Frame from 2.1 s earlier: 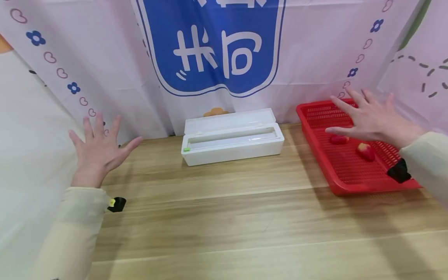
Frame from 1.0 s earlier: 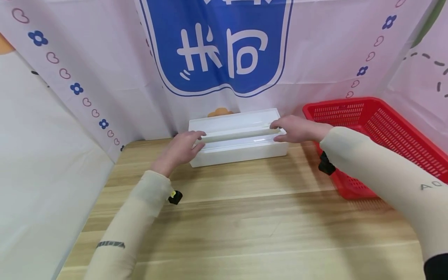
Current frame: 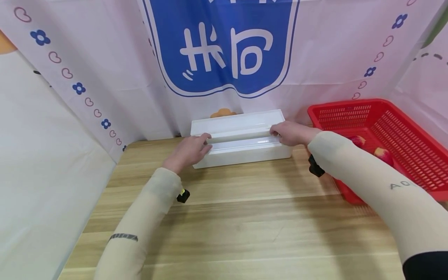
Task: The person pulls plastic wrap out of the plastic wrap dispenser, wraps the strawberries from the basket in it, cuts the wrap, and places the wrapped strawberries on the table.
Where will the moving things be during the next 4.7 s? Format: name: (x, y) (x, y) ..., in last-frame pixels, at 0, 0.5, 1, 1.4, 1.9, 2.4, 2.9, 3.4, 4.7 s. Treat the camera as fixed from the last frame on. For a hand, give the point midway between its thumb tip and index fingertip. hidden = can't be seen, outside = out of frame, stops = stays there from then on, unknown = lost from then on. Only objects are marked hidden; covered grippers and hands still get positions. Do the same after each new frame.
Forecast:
clear plastic wrap sheet: hidden (240, 141) (239, 141) (239, 138) (240, 137) (240, 134) (239, 132) (238, 130) (237, 116)
left hand: (205, 142) (204, 143) (199, 148) (199, 140) (199, 137) (197, 133) (195, 129) (193, 123) (185, 95)
right hand: (268, 137) (268, 137) (266, 135) (267, 133) (268, 132) (267, 127) (268, 123) (269, 117) (272, 87)

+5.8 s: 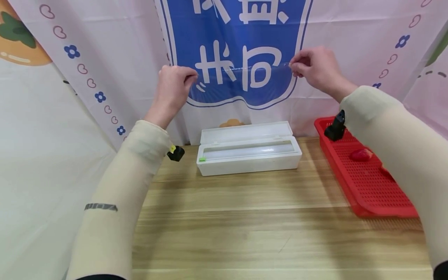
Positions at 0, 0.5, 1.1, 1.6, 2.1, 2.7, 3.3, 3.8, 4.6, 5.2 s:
clear plastic wrap sheet: (245, 110) (246, 102) (248, 106) (254, 130) (258, 176) (257, 198) (257, 201) stops
left hand: (192, 75) (189, 62) (186, 72) (185, 132) (193, 220) (198, 255) (205, 257) (205, 259) (208, 258) (204, 259)
right hand: (284, 66) (289, 51) (301, 56) (319, 100) (327, 187) (312, 241) (301, 247) (300, 248) (302, 253) (308, 257)

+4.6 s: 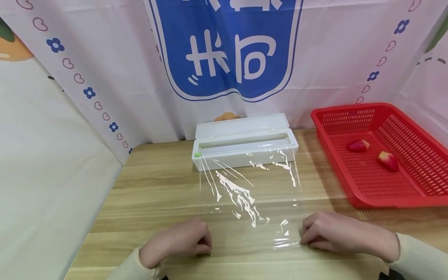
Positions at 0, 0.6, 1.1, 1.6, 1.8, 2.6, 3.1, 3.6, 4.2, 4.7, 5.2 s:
right hand: (298, 247) (303, 251) (308, 254) (316, 257) (319, 256) (332, 227) (351, 146) (345, 136) (344, 143) (348, 146) (348, 151)

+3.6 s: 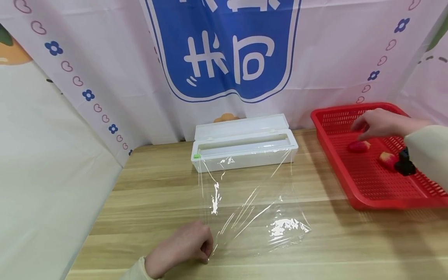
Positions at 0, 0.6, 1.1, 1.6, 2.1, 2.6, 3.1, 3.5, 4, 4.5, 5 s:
red strawberry: (359, 146) (359, 146) (357, 145) (359, 149) (360, 141) (363, 134) (319, 151) (280, 176) (256, 196) (247, 212) (248, 217)
left hand: (198, 260) (197, 260) (198, 260) (200, 259) (202, 251) (203, 248) stops
right hand: (345, 137) (345, 143) (348, 147) (349, 151) (351, 144) (355, 136) (316, 153) (277, 177) (251, 199) (241, 213) (243, 218)

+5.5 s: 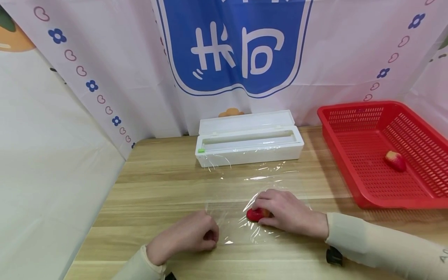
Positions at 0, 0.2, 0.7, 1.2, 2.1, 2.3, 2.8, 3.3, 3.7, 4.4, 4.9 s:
clear plastic wrap sheet: (253, 197) (253, 197) (253, 196) (252, 193) (252, 188) stops
left hand: (207, 245) (205, 248) (206, 241) (213, 229) (210, 206) (208, 204) (204, 205) (205, 195) (245, 210) (251, 210) (253, 210)
right hand: (250, 216) (250, 216) (250, 216) (247, 215) (248, 212) (249, 208) (251, 207) (251, 205) (251, 203) (257, 199) (277, 211)

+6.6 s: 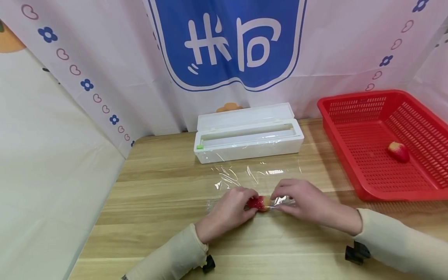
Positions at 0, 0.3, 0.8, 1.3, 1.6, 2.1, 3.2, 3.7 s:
clear plastic wrap sheet: (253, 180) (253, 179) (253, 178) (252, 176) (252, 175) (252, 174) (251, 170) (251, 169)
red strawberry: (259, 203) (260, 202) (259, 198) (258, 197) (258, 197) (258, 194) (254, 187) (253, 184)
left hand: (252, 204) (252, 202) (250, 198) (246, 192) (247, 193) (250, 194) (248, 188) (246, 184)
right hand: (267, 204) (257, 207) (254, 198) (252, 196) (253, 195) (253, 187) (254, 184) (251, 182)

